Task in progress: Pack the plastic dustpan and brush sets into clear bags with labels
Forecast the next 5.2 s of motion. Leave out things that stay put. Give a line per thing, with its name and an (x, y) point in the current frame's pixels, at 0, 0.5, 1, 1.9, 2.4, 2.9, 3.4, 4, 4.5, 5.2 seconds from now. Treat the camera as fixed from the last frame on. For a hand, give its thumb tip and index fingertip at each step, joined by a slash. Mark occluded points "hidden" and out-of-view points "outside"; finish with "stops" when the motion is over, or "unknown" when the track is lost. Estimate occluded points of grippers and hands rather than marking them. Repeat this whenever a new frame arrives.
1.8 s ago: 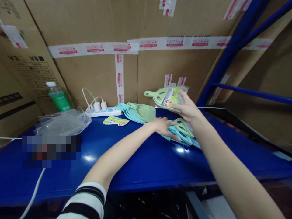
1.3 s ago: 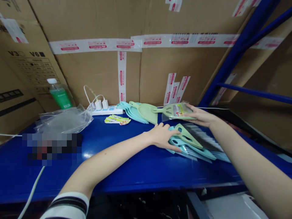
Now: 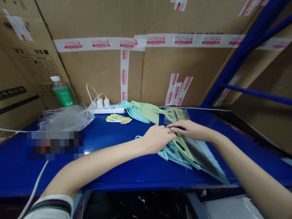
pile of blue brushes: (192, 158) (190, 159) (194, 154) (203, 158) (182, 150) stops
green hand brush: (187, 149) (182, 145) (173, 136) (179, 136) (174, 129) (132, 134) (129, 137) (128, 145) stops
green dustpan: (149, 112) (149, 112) (149, 112) (132, 122) (126, 143) (126, 152) (122, 146) (129, 153) stops
left hand: (165, 139)/(170, 139) (160, 134)/(163, 130) (146, 115)/(149, 117) (125, 135)/(131, 137) (122, 161)/(126, 163) (104, 130)/(101, 138) (110, 132)/(105, 141) (113, 135)/(113, 141) stops
right hand: (169, 130)/(164, 132) (165, 140)/(158, 125) (164, 143)/(151, 134) (168, 141)/(157, 133) (162, 133)/(159, 123) (118, 141)/(117, 128) (109, 148)/(110, 133) (120, 151)/(113, 142) (122, 148)/(110, 141) (123, 148)/(111, 141)

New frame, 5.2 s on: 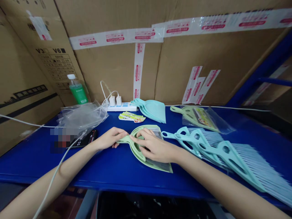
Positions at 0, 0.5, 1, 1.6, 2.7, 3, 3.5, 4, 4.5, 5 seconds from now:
pile of blue brushes: (224, 155) (224, 155) (224, 155) (224, 155) (238, 160) (225, 152) stops
green hand brush: (146, 144) (146, 145) (146, 145) (146, 144) (147, 149) (146, 149) stops
colorful paper label: hidden hidden hidden hidden hidden hidden (133, 117) (136, 118) (142, 124) (153, 151)
left hand: (130, 134)/(129, 141) (129, 134)/(130, 142) (130, 136)/(131, 140) (130, 137)/(131, 140) (131, 138)/(127, 143) (129, 140)/(122, 145) stops
right hand: (139, 147)/(126, 139) (139, 147)/(126, 138) (140, 147)/(126, 139) (140, 149)/(127, 140) (173, 134)/(168, 130) (157, 125)/(153, 124) (142, 119)/(143, 121) (143, 119)/(144, 121) (153, 129)/(152, 135) (152, 157)/(144, 144)

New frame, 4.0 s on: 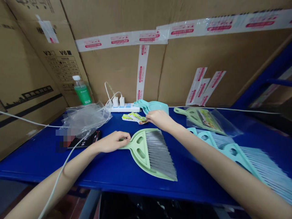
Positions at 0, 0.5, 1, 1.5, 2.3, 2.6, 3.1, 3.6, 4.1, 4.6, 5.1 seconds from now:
green hand brush: (149, 151) (149, 151) (148, 150) (148, 150) (148, 150) (149, 150) (150, 151) (151, 152) (151, 151) (154, 147) (155, 146)
green dustpan: (149, 157) (149, 157) (149, 157) (149, 157) (149, 157) (149, 157) (150, 158) (152, 159) (152, 158) (155, 153) (155, 153)
colorful paper label: (139, 119) (145, 125) (158, 152) (159, 154) (160, 152) (160, 152) (160, 152) (163, 155) (164, 154) (167, 150) (167, 150)
left hand: (132, 141)/(126, 146) (132, 141)/(126, 146) (133, 141)/(127, 146) (133, 140)/(126, 145) (132, 140)/(130, 146) (133, 140)/(130, 146) (136, 141)/(132, 146) (135, 141)/(134, 146) (127, 129)/(126, 134) (103, 122)/(106, 122) (110, 122)/(113, 123)
right hand: (147, 120)/(147, 122) (157, 130)/(156, 136) (157, 159)/(149, 145) (156, 169)/(149, 135) (169, 133)/(163, 130) (174, 132)/(166, 131) (162, 129)/(155, 126) (159, 129)/(154, 133) (160, 129)/(156, 134) (163, 127)/(159, 131) (163, 126)/(160, 131)

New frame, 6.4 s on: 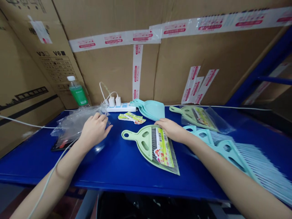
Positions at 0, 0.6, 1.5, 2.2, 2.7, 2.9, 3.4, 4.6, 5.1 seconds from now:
clear plastic bag: (81, 120) (79, 120) (85, 103) (106, 124) (110, 133) (109, 131) (110, 131) (113, 133) (114, 135)
left hand: (108, 124)/(106, 122) (99, 124)/(99, 125) (92, 116)/(96, 106) (113, 139)/(120, 136) (124, 147)/(124, 147) (122, 141)/(121, 146) (124, 139)/(127, 134) (126, 150)/(133, 148) (123, 141)/(117, 142)
right hand: (160, 127)/(154, 129) (159, 127)/(154, 130) (160, 128)/(153, 129) (153, 125)/(149, 127) (154, 130)/(145, 125) (152, 132)/(146, 124) (154, 125)/(150, 128) (164, 130)/(151, 128) (166, 129)/(154, 128)

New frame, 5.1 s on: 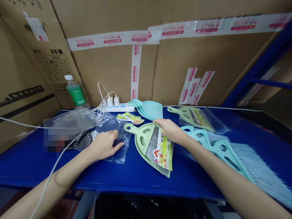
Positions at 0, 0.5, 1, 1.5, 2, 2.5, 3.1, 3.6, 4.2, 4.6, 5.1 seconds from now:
green hand brush: (149, 143) (151, 146) (150, 147) (149, 152) (149, 152) (150, 149) (146, 151) (143, 152) stops
green dustpan: (149, 150) (151, 153) (150, 154) (149, 160) (149, 161) (150, 157) (147, 159) (143, 159) stops
colorful paper label: (164, 150) (167, 152) (167, 154) (168, 159) (167, 160) (168, 157) (165, 160) (160, 160) (159, 159) (155, 158) (153, 157)
clear plastic bag: (112, 135) (109, 132) (115, 140) (116, 139) (118, 142) (118, 147) (124, 151) stops
left hand: (121, 141)/(115, 142) (112, 134)/(111, 139) (119, 139)/(118, 145) (123, 138)/(120, 145) (127, 140)/(127, 144) (102, 134)/(109, 128) (114, 134)/(119, 128) (118, 132)/(117, 130) stops
right hand: (164, 130)/(152, 128) (164, 131)/(155, 133) (163, 130)/(154, 132) (164, 134)/(151, 135) (163, 134)/(149, 135) (161, 130)/(152, 131) (159, 131)/(152, 129) (153, 129)/(150, 131) (155, 156)/(152, 143) (153, 142)/(154, 137) (155, 129)/(152, 135)

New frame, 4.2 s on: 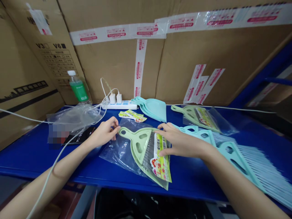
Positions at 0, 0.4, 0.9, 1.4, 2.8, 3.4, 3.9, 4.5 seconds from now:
green hand brush: (146, 150) (145, 150) (144, 149) (141, 149) (133, 137) stops
green dustpan: (146, 157) (145, 157) (144, 156) (141, 156) (134, 142) stops
colorful paper label: (161, 158) (157, 157) (155, 155) (153, 156) (142, 140) stops
clear plastic bag: (124, 150) (125, 150) (124, 149) (124, 150) (141, 145) stops
left hand: (120, 127)/(117, 128) (121, 128)/(117, 128) (120, 129)/(118, 128) (117, 128)/(117, 130) (107, 127)/(113, 128) (112, 123)/(115, 123) (112, 123)/(116, 120) (118, 129)/(127, 125)
right hand: (157, 155)/(154, 142) (155, 141)/(156, 136) (157, 127)/(155, 134) (156, 128)/(159, 132) (157, 132)/(151, 119) (156, 140)/(150, 117) (157, 140)/(150, 117) (160, 138)/(151, 124)

